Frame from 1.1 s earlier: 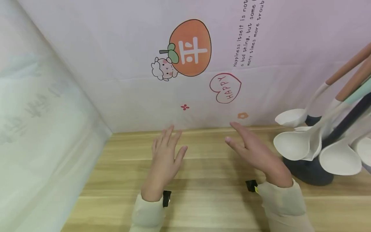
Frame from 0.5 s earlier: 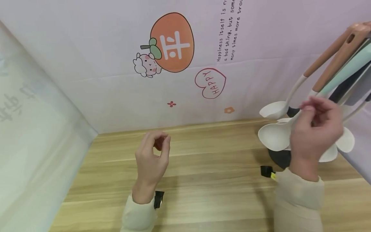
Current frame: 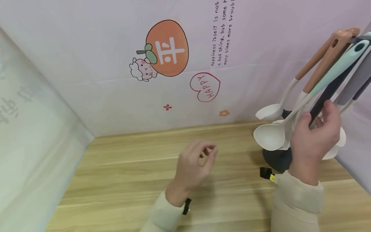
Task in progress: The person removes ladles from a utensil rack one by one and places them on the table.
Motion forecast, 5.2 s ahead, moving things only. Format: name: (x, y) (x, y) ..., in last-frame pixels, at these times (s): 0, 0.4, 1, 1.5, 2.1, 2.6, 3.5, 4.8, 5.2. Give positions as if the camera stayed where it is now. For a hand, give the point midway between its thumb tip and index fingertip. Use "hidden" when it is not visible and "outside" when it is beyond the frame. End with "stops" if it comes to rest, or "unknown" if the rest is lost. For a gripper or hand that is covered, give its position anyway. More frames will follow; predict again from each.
black utensil rack: (318, 108) (317, 109) (314, 111) (297, 107) (261, 106) stops
mint-handled ladle: (307, 99) (311, 98) (307, 100) (292, 98) (248, 96) (249, 100) (242, 101) (206, 140) (208, 148)
white ladle with wooden handle: (303, 95) (306, 95) (304, 98) (285, 96) (244, 94) (248, 97) stops
white ladle with wooden handle: (293, 84) (296, 86) (294, 86) (278, 85) (241, 87) (244, 89) hidden (243, 89) (243, 89)
left hand: (220, 148) (265, 130) (280, 120) (289, 114) (249, 101) (251, 106) (245, 104) (208, 133) (210, 139)
right hand: (323, 106) (327, 109) (315, 112) (295, 110) (261, 113) stops

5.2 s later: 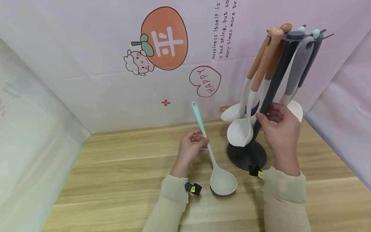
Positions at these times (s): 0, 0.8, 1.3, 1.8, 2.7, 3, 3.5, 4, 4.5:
mint-handled ladle: (209, 146) (214, 161) (216, 163) (217, 164) (217, 165) (215, 165) (222, 171) stops
left hand: (210, 136) (213, 147) (216, 150) (218, 153) (218, 153) (219, 140) (250, 97) (264, 76) (267, 69)

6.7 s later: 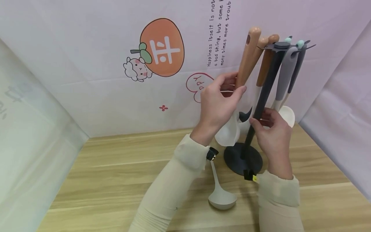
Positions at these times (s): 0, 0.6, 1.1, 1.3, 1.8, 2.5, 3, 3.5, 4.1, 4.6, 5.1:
white ladle with wooden handle: (238, 92) (208, 110) (185, 132) (185, 139) (189, 155) (192, 164) (193, 167) stops
white ladle with wooden handle: (240, 89) (240, 89) (240, 89) (240, 89) (240, 89) (240, 89) (233, 92) (230, 97) (228, 106) stops
white ladle with brown handle: (258, 90) (258, 90) (258, 90) (258, 90) (258, 90) (258, 90) (252, 91) (246, 94) (238, 98) stops
left hand: (246, 80) (217, 91) (189, 107) (188, 115) (194, 133) (198, 145) (200, 148) (200, 150) (200, 150) (198, 142) (225, 93)
right hand: (260, 113) (259, 115) (259, 114) (259, 114) (259, 114) (259, 114) (254, 116) (253, 118) stops

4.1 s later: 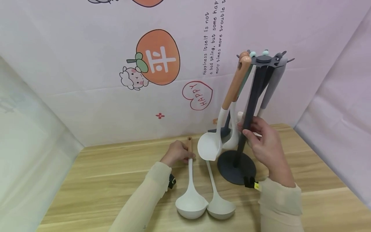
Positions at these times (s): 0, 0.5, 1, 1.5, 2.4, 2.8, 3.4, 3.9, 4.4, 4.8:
white ladle with wooden handle: (223, 113) (223, 113) (223, 113) (227, 108) (226, 112) (225, 113) (225, 114) (218, 117) (191, 121) (165, 130)
left hand: (197, 157) (195, 149) (220, 100) (241, 83) (241, 83) (240, 81) (239, 82) (228, 84) (197, 89) (169, 96)

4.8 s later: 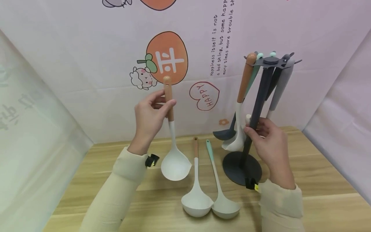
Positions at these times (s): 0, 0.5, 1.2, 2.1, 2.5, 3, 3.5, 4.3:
white ladle with wooden handle: (172, 129) (164, 147) (167, 164) (173, 173) stops
left hand: (177, 96) (171, 115) (174, 132) (182, 150) (185, 151) stops

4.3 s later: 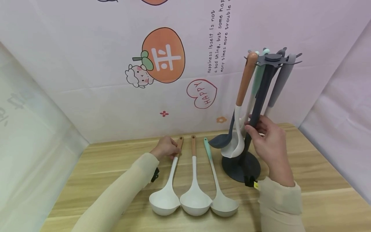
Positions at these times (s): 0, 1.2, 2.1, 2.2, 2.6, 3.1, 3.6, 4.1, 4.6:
white ladle with wooden handle: (172, 172) (174, 181) stops
left hand: (184, 151) (218, 113) (249, 83) (249, 83) (249, 84) (249, 87) (247, 88) (248, 89) (244, 89)

